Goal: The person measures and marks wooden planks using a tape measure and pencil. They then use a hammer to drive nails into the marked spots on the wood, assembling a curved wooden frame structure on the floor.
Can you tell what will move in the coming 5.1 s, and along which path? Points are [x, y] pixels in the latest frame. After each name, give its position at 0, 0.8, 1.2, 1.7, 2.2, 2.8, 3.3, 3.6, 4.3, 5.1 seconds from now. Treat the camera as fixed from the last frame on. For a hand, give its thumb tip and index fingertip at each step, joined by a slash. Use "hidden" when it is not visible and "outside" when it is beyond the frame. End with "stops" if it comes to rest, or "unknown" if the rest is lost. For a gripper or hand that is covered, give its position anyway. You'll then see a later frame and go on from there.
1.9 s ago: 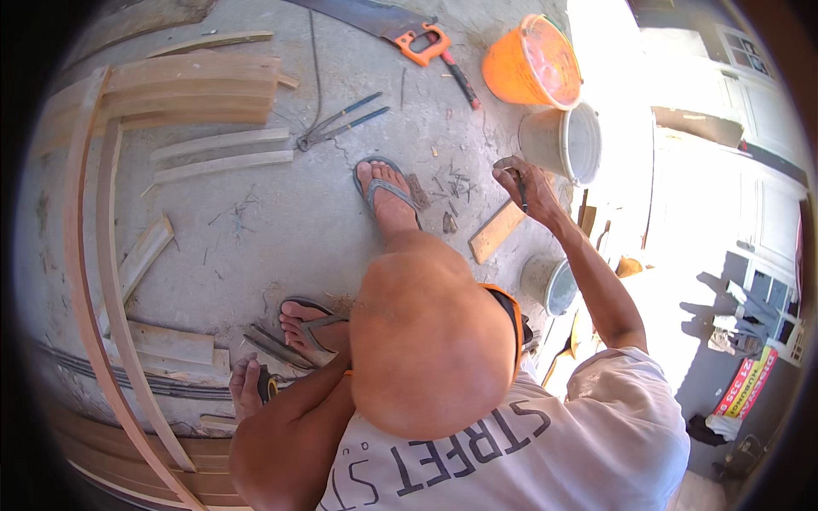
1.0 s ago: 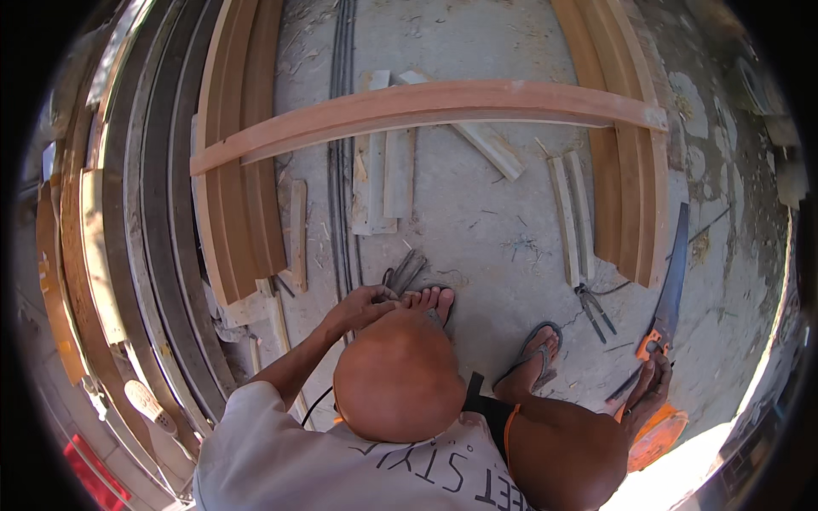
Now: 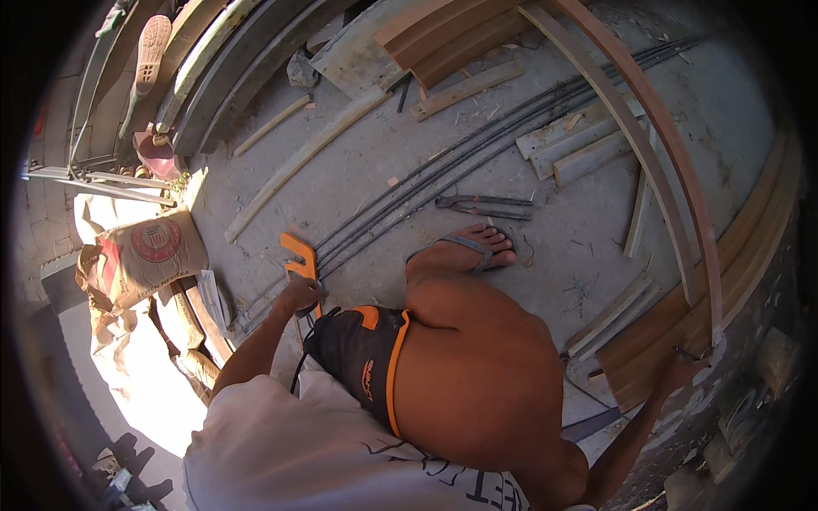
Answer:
yellow and black tape measure: [311, 299] [410, 204] stops
dark pencil: [690, 356] hidden hidden hidden [682, 369] [677, 355] [686, 346] [690, 325] [630, 374] [646, 330]
short wooden plank with nail holes: hidden hidden hidden hidden hidden hidden hidden [675, 372] [675, 372] [686, 345]
long pale wooden strip: [304, 156] [304, 156] [304, 156] [312, 150] [311, 158] [354, 132] hidden hidden hidden hidden
left hand: [328, 295]/[318, 293] [420, 191]/[412, 168] [329, 160]/[312, 145] [316, 166]/[308, 145] [294, 185]/[287, 168] [354, 157]/[347, 127] [619, 249]/[613, 235] [636, 266]/[633, 242] [685, 256]/[685, 215] [678, 240]/[684, 211]

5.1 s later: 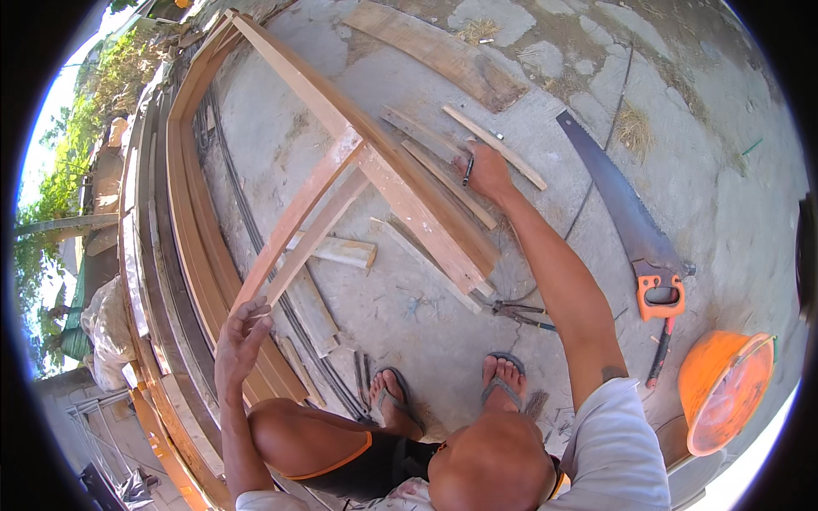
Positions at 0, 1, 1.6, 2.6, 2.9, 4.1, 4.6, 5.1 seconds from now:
dark pencil: [468, 169] [453, 353] [431, 304] [425, 321] [423, 318] [414, 309] [381, 296] [386, 294]
short wooden plank with nail holes: [423, 135] [320, 364] [361, 356] [360, 360] [361, 360] [369, 349] [357, 339] [362, 338]
left hand: [268, 320]/[262, 301] [307, 356]/[312, 324] [338, 360]/[344, 349] [344, 373]/[363, 371] [351, 378]/[361, 366] [353, 375]/[373, 374] [351, 368]/[371, 375] [348, 366]/[375, 374]
right hand: [453, 167]/[461, 151] [420, 354]/[419, 343] [409, 323]/[418, 306] [411, 326]/[407, 315] [415, 325]/[404, 312] [406, 306]/[393, 297] [372, 293]/[363, 284] [378, 292]/[367, 284]

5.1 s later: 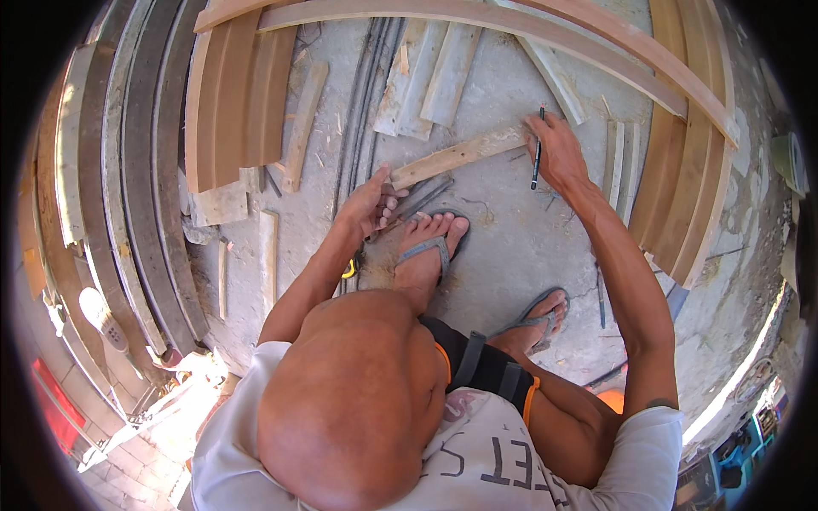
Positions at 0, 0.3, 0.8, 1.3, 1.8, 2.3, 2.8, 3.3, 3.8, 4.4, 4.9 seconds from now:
yellow and black tape measure: [349, 268] [349, 268] [349, 268] [349, 268] [346, 265] [343, 262] [394, 243] [518, 224] [556, 184] [552, 181] [547, 180]
dark pencil: [538, 151] [565, 193] [606, 220] [589, 416] [614, 266] [585, 242] [443, 246] [527, 226] [567, 184] [560, 183] [550, 185]
short wooden plank with nail holes: [459, 156] [484, 179] [495, 178] stops
left hand: [385, 162]/[403, 196] [412, 167]/[420, 209] [396, 180]/[395, 209] [396, 218]/[392, 239] [380, 249]/[382, 267] [345, 275]/[325, 262] [391, 235]/[393, 215] [424, 198]/[426, 210] [419, 176]/[409, 189] [428, 178]/[417, 187] [429, 179]/[420, 177]
right hand: [532, 140]/[530, 120] [553, 184]/[555, 163] [577, 196]/[582, 201] [558, 501]/[534, 402] [585, 255]/[572, 252] [544, 229]/[551, 229] [412, 262]/[420, 212] [512, 234]/[516, 198] [557, 177]/[562, 169] [552, 176]/[554, 157] [546, 179]/[547, 176]

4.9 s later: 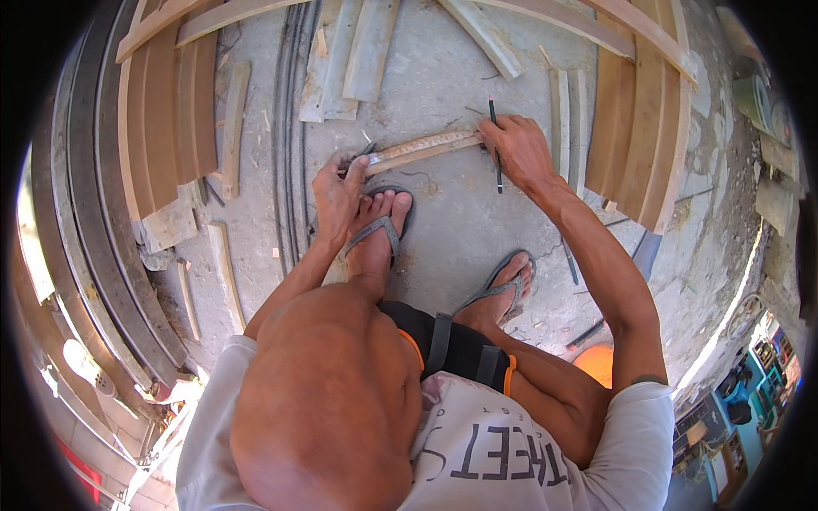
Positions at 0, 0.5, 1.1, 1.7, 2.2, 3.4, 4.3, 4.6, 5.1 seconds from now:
yellow and black tape measure: [491, 141] hidden hidden [520, 154] [520, 154] [520, 154] [500, 149] [493, 148] [493, 165]
dark pencil: [495, 146] [485, 141] [490, 144] [479, 176] [480, 163] [486, 163] [500, 162] [509, 160] [499, 183]
short wooden plank with nail holes: [428, 152] [428, 152] [428, 152] [428, 152] [428, 152] [428, 152] [428, 152] [428, 152] [445, 145]
left hand: [365, 159]/[358, 159] [365, 155]/[356, 154] [455, 130]/[452, 116] [450, 126]/[448, 119] [449, 133]/[447, 122] [452, 133]/[446, 122] [451, 136]/[451, 122] [455, 144]/[449, 125] [385, 173]/[385, 151]
right hand: [490, 140]/[490, 136] [490, 132]/[484, 131] [487, 133]/[482, 129] [450, 159]/[450, 145] [451, 156]/[453, 144] [455, 159]/[457, 150] [462, 153]/[462, 146] [493, 150]/[493, 134] [482, 174]/[479, 153]

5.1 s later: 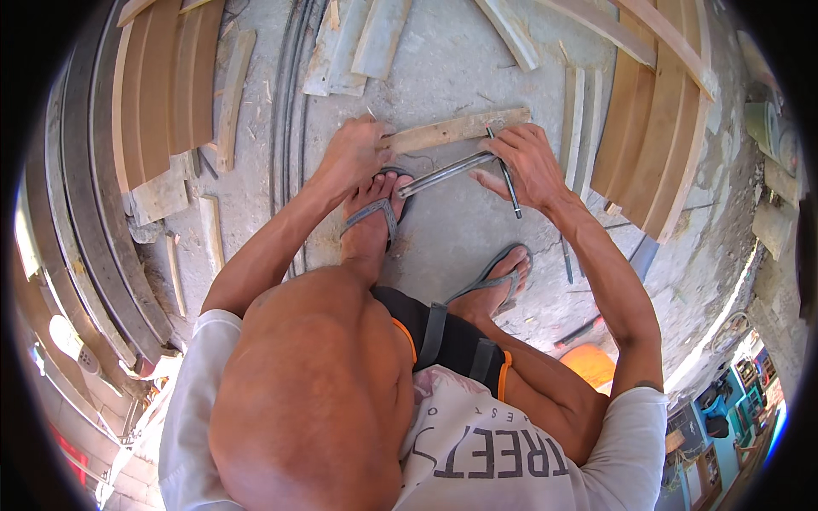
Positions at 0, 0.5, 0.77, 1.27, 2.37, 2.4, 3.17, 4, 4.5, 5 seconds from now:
yellow and black tape measure: [501, 156] [512, 157] [512, 157] [512, 157] [512, 157] [512, 157] [512, 157] [512, 157] [498, 151] [562, 274]
dark pencil: [505, 175] [504, 119] [502, 126] [499, 124] [503, 118] [503, 118] [550, 131] [581, 268] [497, 155] [562, 277]
short wooden plank with nail holes: [452, 130] [440, 131] [436, 132] [437, 133] [436, 141] [436, 141] [431, 136] [246, 96] [238, 84] [238, 84]
left hand: [387, 155]/[389, 132] [388, 157]/[393, 135] [386, 157]/[392, 135] [386, 157]/[392, 135] [389, 168]/[395, 149] [389, 168]/[396, 149] [371, 179]/[368, 160] [243, 158]/[230, 155] [271, 148]/[255, 137] [271, 163]/[262, 154]
right hand: [488, 164]/[487, 142] [461, 121]/[459, 121] [461, 130]/[458, 125] [461, 130]/[455, 124] [464, 138]/[462, 138] [464, 139]/[461, 138] [500, 144]/[498, 146] [556, 247]/[554, 240] [491, 161]/[496, 132] [540, 280]/[575, 263]

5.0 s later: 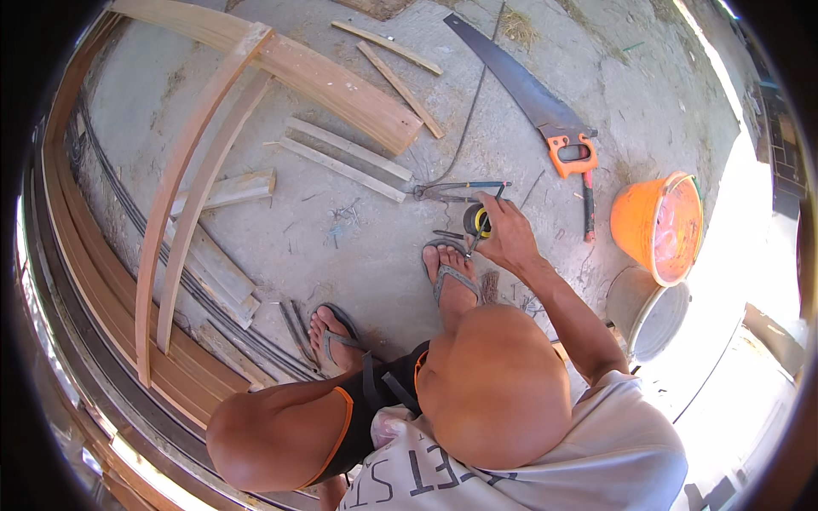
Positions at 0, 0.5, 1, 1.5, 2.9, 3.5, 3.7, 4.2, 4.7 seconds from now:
yellow and black tape measure: [478, 221] [497, 236] [499, 238] [507, 244] [511, 274] [449, 266] [452, 275] [479, 281] [514, 261]
dark pencil: [484, 221] [533, 223] [549, 219] stops
left hand: [266, 370]/[265, 368] [146, 352]/[147, 342] [163, 245]/[157, 200] [278, 242]/[271, 221] [336, 181]/[351, 188] [342, 185]/[331, 187] [321, 204]/[313, 206] [305, 227]/[310, 240] [315, 211]/[312, 200]
right hand: [477, 243]/[481, 197] [534, 231]/[533, 202] [483, 247]/[516, 222] [522, 227]/[490, 226] [496, 265]/[500, 271] [438, 261]/[440, 269] [445, 272]/[446, 267] [468, 285]/[474, 268] [492, 264]/[520, 231]

